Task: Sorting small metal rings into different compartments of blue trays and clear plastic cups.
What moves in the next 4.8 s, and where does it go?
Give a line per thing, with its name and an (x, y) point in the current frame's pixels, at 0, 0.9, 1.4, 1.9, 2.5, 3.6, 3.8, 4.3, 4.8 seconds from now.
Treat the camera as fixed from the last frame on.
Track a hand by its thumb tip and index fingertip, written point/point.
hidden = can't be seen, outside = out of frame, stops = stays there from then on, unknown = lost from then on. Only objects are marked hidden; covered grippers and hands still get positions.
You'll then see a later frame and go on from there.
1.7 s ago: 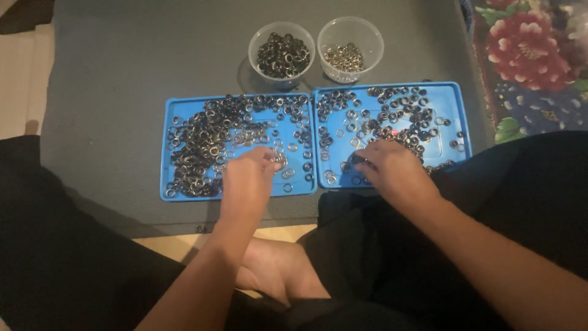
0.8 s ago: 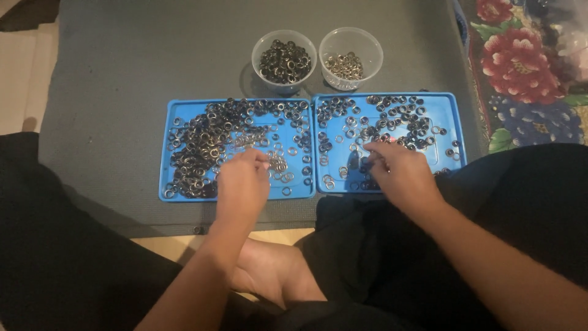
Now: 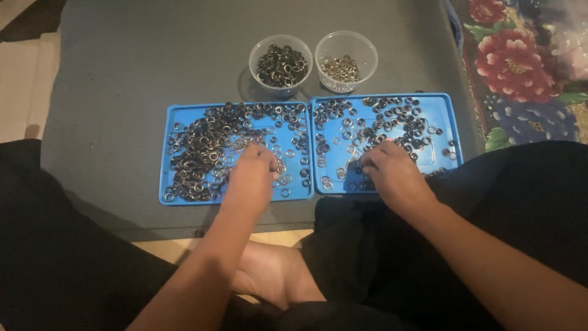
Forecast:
left hand: (277, 177)/(274, 172) (276, 185)/(273, 179) (289, 185)/(292, 170) (293, 191)/(285, 187) (276, 170)/(274, 171) (274, 193)/(273, 188) (273, 197)/(268, 191) (265, 177)/(263, 159) (265, 182)/(261, 177)
right hand: (368, 168)/(363, 160) (365, 178)/(359, 165) (348, 182)/(338, 168) (345, 184)/(345, 174) (369, 168)/(366, 163) (359, 184)/(352, 174) (353, 188)/(349, 177) (359, 168)/(354, 159) (336, 173)/(333, 162)

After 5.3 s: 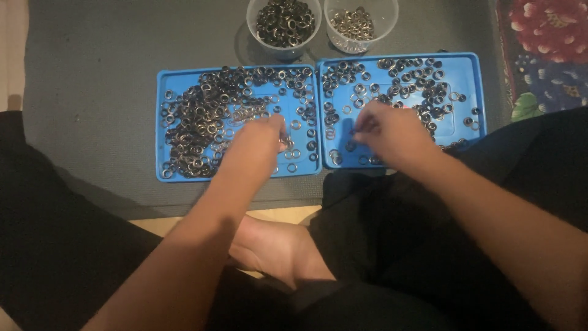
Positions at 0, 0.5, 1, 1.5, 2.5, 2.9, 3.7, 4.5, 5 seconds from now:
small bunch of silver rings: (355, 134) (361, 131) (350, 144) (365, 146) (373, 19) hidden hidden hidden hidden
small bunch of silver rings: hidden hidden hidden hidden (281, 140) (282, 147) (280, 141) (289, 146) (295, 151)
left hand: (281, 145)/(279, 137) (287, 146)/(283, 140) (289, 142)/(286, 139) (308, 130)/(307, 127) (280, 143)/(278, 133) (289, 157)/(282, 144) (289, 151)/(279, 137) (291, 153)/(285, 150) (297, 160)/(298, 149)
right hand: (359, 141)/(357, 129) (365, 138)/(365, 130) (353, 151)/(350, 140) (366, 153)/(364, 147) (380, 23)/(375, 9) (380, 83)/(375, 77) (359, 122)/(361, 114) (377, 131)/(369, 115) (359, 154)/(357, 150)

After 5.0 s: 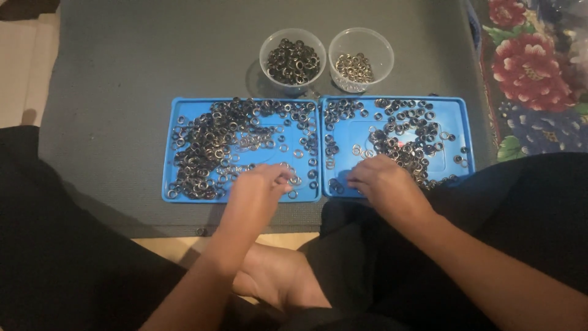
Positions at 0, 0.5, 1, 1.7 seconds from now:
small bunch of silver rings: (288, 181) (290, 188) (261, 176) (275, 170)
left hand: (290, 190)/(292, 180) (293, 196)/(290, 191) (263, 181)/(263, 178) (273, 174)/(271, 172)

